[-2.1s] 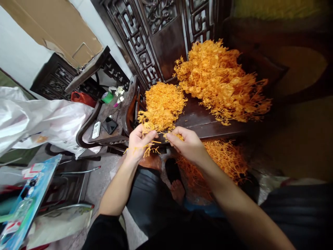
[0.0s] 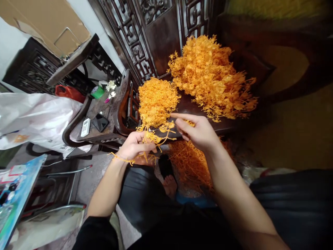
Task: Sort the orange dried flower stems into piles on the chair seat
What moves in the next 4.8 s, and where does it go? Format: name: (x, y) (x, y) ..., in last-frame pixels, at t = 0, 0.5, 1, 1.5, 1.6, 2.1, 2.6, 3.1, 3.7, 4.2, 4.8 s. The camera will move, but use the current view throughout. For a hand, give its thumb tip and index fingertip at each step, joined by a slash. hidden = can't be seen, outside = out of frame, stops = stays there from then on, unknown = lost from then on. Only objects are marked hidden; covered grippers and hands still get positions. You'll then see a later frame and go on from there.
orange dried flower stem: (151, 138) (154, 142) (150, 137) (132, 131) (133, 129) (157, 138) (157, 141) (146, 137) (155, 135) (152, 133) (163, 132)
small handful of orange florets: (189, 124) (176, 139) (188, 123) (221, 111) (205, 113) (189, 121) (177, 139) (208, 113) (182, 127) (200, 128) (200, 123)
left hand: (157, 147)/(152, 147) (163, 152)/(159, 151) (158, 145)/(152, 148) (147, 136)/(142, 138) (145, 135)/(140, 138) (165, 148)/(160, 146) (165, 151)/(163, 146) (156, 145)/(151, 146) (169, 131)/(163, 135) (160, 130)/(150, 132) (171, 143)/(164, 136)
right hand: (173, 120)/(169, 115) (165, 142)/(165, 138) (176, 121)/(178, 123) (202, 104)/(205, 109) (193, 109)/(197, 111) (179, 116)/(181, 120) (166, 143)/(162, 137) (194, 106)/(197, 112) (174, 121)/(174, 114) (185, 119)/(185, 115) (182, 117)/(184, 123)

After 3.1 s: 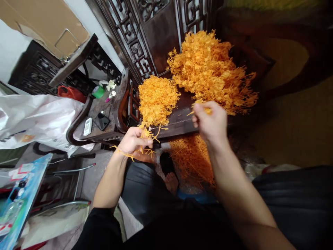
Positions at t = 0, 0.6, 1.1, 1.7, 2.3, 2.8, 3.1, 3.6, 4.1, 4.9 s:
orange dried flower stem: (146, 135) (154, 133) (152, 131) (162, 129) (155, 131) (155, 133) (162, 135) (166, 132) (172, 131) (145, 126)
small handful of orange florets: (207, 110) (180, 125) (198, 126) (199, 120) (176, 130) (190, 127) (186, 130) (179, 136) (183, 139) (189, 131)
left hand: (155, 142)/(150, 143) (168, 129)/(162, 133) (159, 128)/(150, 130) (169, 140)/(163, 134) (163, 130)/(156, 129) (162, 129)/(155, 131) (168, 135)/(163, 135) (167, 137)/(166, 136) (172, 135)/(172, 133) (145, 122)/(145, 124)
right hand: (193, 104)/(196, 110) (172, 118)/(172, 112) (182, 117)/(183, 113) (181, 115)/(183, 121) (163, 126)/(166, 132) (177, 125)/(173, 126) (173, 128)/(171, 127) (165, 133)/(164, 132) (174, 137)/(178, 142) (180, 129)/(183, 134)

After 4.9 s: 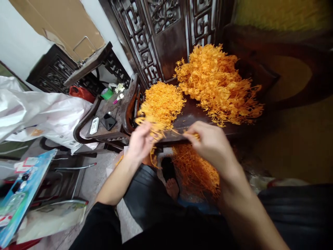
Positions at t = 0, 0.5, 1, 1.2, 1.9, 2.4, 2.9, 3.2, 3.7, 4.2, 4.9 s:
orange dried flower stem: (153, 129) (159, 133) (157, 135) (143, 127) (166, 140) (161, 136) (150, 129) (164, 137) (161, 141) (156, 148) (161, 154)
small handful of orange florets: (196, 137) (184, 142) (184, 141) (212, 128) (187, 145) (186, 144) (182, 159) (184, 141) (178, 143) (192, 137) (189, 143)
left hand: (154, 125)/(153, 127) (169, 132)/(165, 133) (169, 137)/(160, 138) (155, 130)/(149, 132) (169, 136)/(168, 144) (161, 133)/(162, 137) (152, 127)/(155, 129) (166, 138)/(164, 146) (162, 138)/(158, 150) (155, 139)/(152, 149) (159, 153)/(151, 158)
right hand: (187, 134)/(189, 139) (170, 140)/(169, 136) (167, 142)/(167, 138) (193, 123)/(195, 128) (173, 141)/(166, 136) (178, 141)/(171, 140) (169, 150)/(164, 151) (172, 138)/(169, 127) (165, 141)/(166, 132) (182, 134)/(177, 127) (180, 141)/(179, 143)

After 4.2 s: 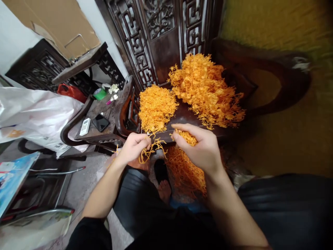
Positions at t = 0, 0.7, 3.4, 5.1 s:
orange dried flower stem: (150, 148) (156, 154) hidden hidden
left hand: (150, 139)/(147, 149) (154, 153)/(146, 158) (200, 164)/(201, 152) unknown
right hand: (177, 135)/(172, 128) (175, 141)/(173, 143) (212, 97)/(204, 92) (268, 108)/(258, 101)

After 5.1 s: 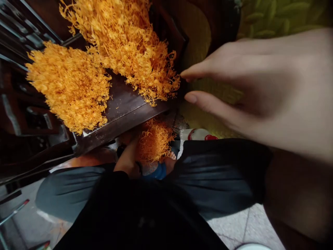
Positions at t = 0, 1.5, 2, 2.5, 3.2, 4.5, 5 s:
orange dried flower stem: hidden hidden hidden hidden hidden (127, 24) outside
right hand: (192, 101)/(182, 83) (169, 176)/(174, 143) unknown

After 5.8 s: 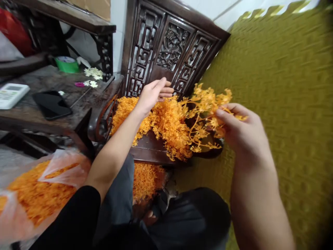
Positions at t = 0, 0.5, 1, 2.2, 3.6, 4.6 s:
orange dried flower stem: (209, 115) (165, 146) (156, 149) (167, 148) (162, 166) (146, 160)
left hand: (173, 93)/(172, 86) (160, 130)/(151, 135) (162, 149)/(156, 141) (170, 150)/(164, 152) (169, 161)/(161, 168) (151, 141)/(149, 147)
right hand: (215, 111)/(219, 111) (175, 131)/(175, 132) (160, 149)/(162, 150) (173, 147)/(169, 142) (174, 158)/(168, 156) (175, 152)/(171, 150)

